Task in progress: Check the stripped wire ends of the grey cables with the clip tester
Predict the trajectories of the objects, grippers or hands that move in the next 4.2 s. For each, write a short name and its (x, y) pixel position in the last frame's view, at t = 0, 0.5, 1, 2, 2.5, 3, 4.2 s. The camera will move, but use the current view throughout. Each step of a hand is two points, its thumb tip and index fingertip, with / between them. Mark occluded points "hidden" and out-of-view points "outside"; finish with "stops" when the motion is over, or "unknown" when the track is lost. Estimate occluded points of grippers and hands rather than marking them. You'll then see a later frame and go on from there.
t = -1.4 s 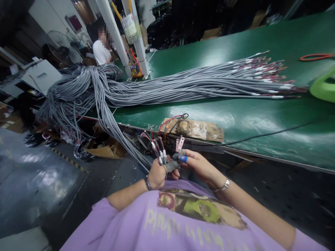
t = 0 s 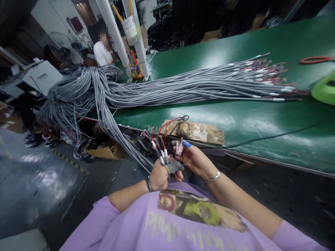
bunch of grey cables with stripped ends: (164, 158) (166, 155) (162, 158) (165, 156) (161, 158) (161, 156) (154, 152)
pink clip: (180, 148) (180, 147) (180, 146) (179, 146) (178, 146) (177, 143) (171, 140)
left hand: (182, 161)/(179, 168) (183, 158)/(179, 164) (181, 161)/(177, 168) (183, 157)/(179, 163) (181, 161)/(176, 168) (177, 162)/(170, 162) unknown

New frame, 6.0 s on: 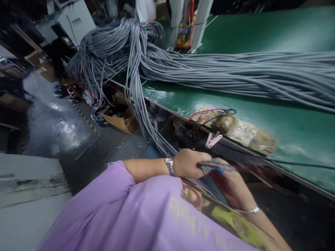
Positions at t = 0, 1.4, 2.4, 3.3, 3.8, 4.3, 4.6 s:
bunch of grey cables with stripped ends: (175, 154) (183, 142) (184, 140) (181, 139) (187, 150) (188, 154) (186, 151)
pink clip: (213, 141) (208, 139) hidden (205, 138) stops
left hand: (213, 170)/(210, 168) (205, 150)/(196, 155) (206, 146)/(195, 150) (201, 142)/(189, 146) (196, 150)/(193, 146) (198, 152)/(193, 151) (194, 146)/(192, 145)
right hand: (210, 165)/(209, 167) (218, 134)/(203, 143) unknown

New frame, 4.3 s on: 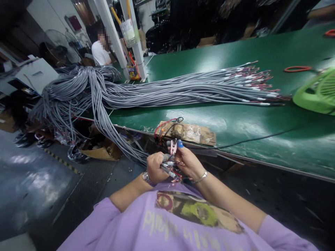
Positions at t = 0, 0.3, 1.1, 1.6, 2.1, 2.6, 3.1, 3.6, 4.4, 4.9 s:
bunch of grey cables with stripped ends: (165, 167) (162, 165) (168, 168) (152, 164) (151, 164) (152, 163) (152, 161) (157, 156) (155, 161) (156, 162)
left hand: (171, 163)/(169, 163) (165, 158)/(165, 158) (173, 166)/(172, 160) (165, 158)/(162, 161) (170, 162)/(163, 166) (170, 163)/(163, 166) (169, 163)/(166, 166) (175, 158)/(169, 161) (171, 164)/(166, 167) (174, 166)/(168, 171)
right hand: (175, 140)/(170, 146) (174, 140)/(170, 144) (174, 141)/(171, 146) (180, 143)/(176, 150) (167, 164)/(169, 164) (169, 163)/(170, 164) (177, 147)/(172, 154) (177, 140)/(168, 144) (169, 162)/(166, 161) (167, 161)/(169, 166)

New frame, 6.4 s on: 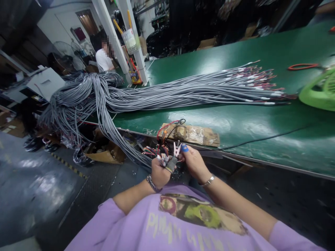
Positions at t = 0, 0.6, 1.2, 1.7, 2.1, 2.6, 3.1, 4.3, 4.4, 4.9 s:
bunch of grey cables with stripped ends: (163, 158) (163, 158) (160, 158) (163, 156) (161, 159) (158, 158) (160, 157) (163, 164) (160, 163) (167, 164)
left hand: (180, 159)/(175, 165) (179, 158)/(174, 165) (178, 160)/(172, 168) (180, 157)/(175, 165) (179, 161)/(172, 169) (173, 161)/(170, 166) (173, 159)/(174, 165) (175, 166)/(183, 172) (174, 162)/(181, 167) (182, 171)/(175, 178)
right hand: (180, 144)/(177, 154) (180, 141)/(167, 147) (179, 143)/(172, 149) (179, 142)/(166, 150) (184, 146)/(177, 152) (182, 156)/(175, 157) (183, 157)/(179, 160) (185, 172)/(185, 170) (181, 174)/(183, 174) (176, 165)/(179, 167)

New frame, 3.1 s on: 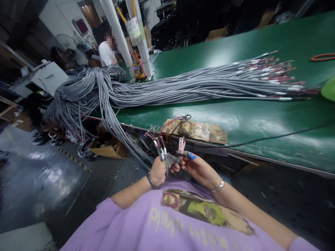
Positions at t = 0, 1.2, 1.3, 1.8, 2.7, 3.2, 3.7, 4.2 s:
bunch of grey cables with stripped ends: (163, 153) (166, 160) (163, 159) (170, 160) (165, 158) stops
left hand: (177, 155)/(177, 162) (179, 162)/(186, 169) (177, 159)/(185, 164) (185, 168)/(178, 174) (181, 161)/(177, 170) (180, 162)/(174, 168) (181, 162)/(175, 168) (181, 162)/(176, 171)
right hand: (187, 153)/(182, 156) (188, 169)/(188, 167) (185, 171)/(187, 170) (179, 161)/(182, 164) (179, 161)/(183, 163) (176, 162)/(177, 160) (175, 158)/(178, 163) (175, 159)/(181, 165)

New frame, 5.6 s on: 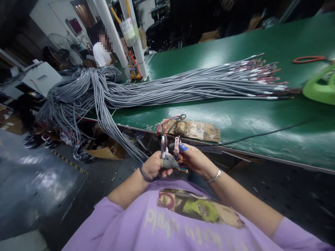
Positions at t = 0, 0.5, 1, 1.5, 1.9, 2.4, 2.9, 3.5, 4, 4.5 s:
left hand: (177, 162)/(172, 167) (177, 159)/(173, 162) (179, 160)/(175, 162) (178, 162)/(174, 164) (175, 162)/(171, 166) (176, 159)/(174, 163) (176, 160)/(174, 163) (179, 163)/(173, 168) (181, 157)/(175, 162) (182, 156)/(177, 163)
right hand: (179, 144)/(176, 150) (179, 139)/(172, 146) (178, 138)/(173, 147) (181, 137)/(174, 144) (179, 140)/(174, 144) (177, 138)/(173, 146) (180, 137)/(173, 145) (179, 139)/(173, 143) stops

